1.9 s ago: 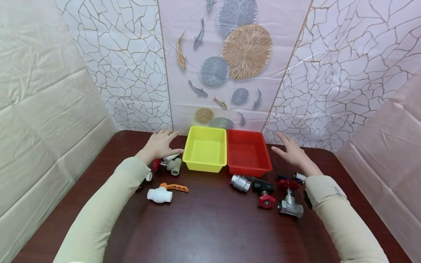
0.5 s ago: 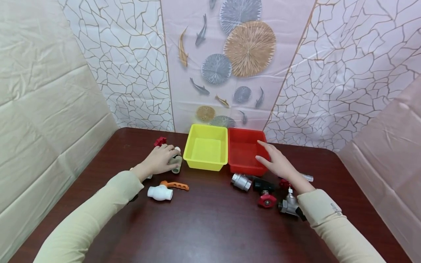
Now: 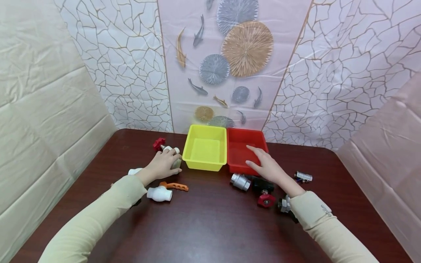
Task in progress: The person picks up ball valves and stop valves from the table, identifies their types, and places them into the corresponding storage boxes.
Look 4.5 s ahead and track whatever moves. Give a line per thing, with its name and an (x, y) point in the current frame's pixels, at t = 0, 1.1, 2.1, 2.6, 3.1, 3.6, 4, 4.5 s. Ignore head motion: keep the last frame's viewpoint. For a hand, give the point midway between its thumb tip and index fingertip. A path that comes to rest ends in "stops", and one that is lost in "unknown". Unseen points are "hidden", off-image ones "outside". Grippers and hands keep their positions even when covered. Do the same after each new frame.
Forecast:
gray plastic stop valve with red handwheel: (176, 164) (176, 164) (175, 166) (175, 165) (174, 165) (172, 158) (172, 149) (184, 139)
left hand: (186, 164) (186, 168) (186, 170) (184, 169) (184, 168) (181, 164) (182, 154) (194, 144)
right hand: (250, 154) (229, 153) (228, 153) unknown

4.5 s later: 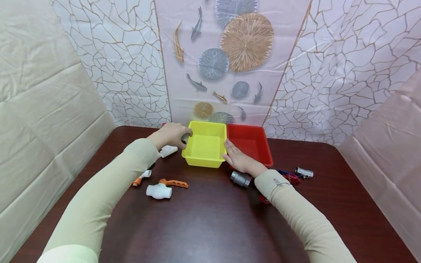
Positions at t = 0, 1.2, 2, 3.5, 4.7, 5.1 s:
gray plastic stop valve with red handwheel: (182, 137) (210, 125) (211, 131) (209, 138) stops
left hand: (194, 141) (223, 131) (222, 135) (220, 141) stops

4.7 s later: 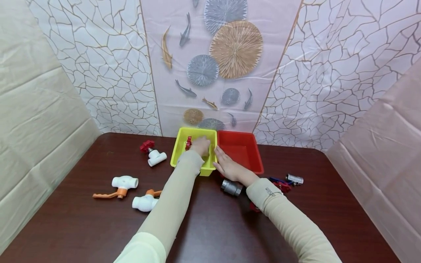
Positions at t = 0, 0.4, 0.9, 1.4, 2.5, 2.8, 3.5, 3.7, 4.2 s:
left hand: (212, 150) (213, 149) (212, 150) (209, 152) (195, 145) (190, 143) (180, 144) (175, 145) (175, 148)

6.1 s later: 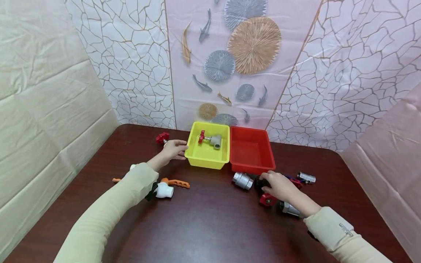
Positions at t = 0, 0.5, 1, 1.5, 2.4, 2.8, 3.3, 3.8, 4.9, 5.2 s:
black stop valve with red handwheel: (264, 190) (264, 189) (263, 188) (262, 188) (260, 185) (262, 183) (256, 178) (243, 165) (217, 137) (209, 137)
right hand: (264, 184) (265, 185) (264, 185) (262, 185) (261, 183) (261, 182) (252, 176) (241, 165) (219, 134) (213, 134)

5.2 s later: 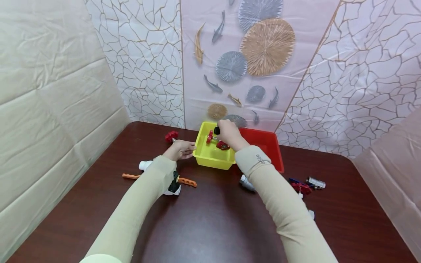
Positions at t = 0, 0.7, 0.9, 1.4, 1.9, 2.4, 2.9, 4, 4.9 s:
black stop valve with red handwheel: (220, 137) (209, 145) (205, 147) (202, 151) (202, 152) (202, 151) (202, 149) (203, 149) (206, 149)
right hand: (222, 134) (212, 140) (210, 142) (208, 143) (208, 145) (209, 144) (208, 146) (208, 148) (212, 148)

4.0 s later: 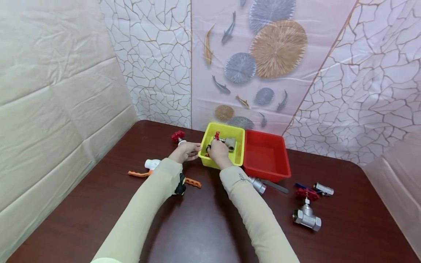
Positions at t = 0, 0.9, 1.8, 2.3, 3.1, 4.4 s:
left hand: (206, 146) (206, 146) (208, 145) (206, 145) (207, 147) (200, 135)
right hand: (214, 148) (218, 149) (242, 154) stops

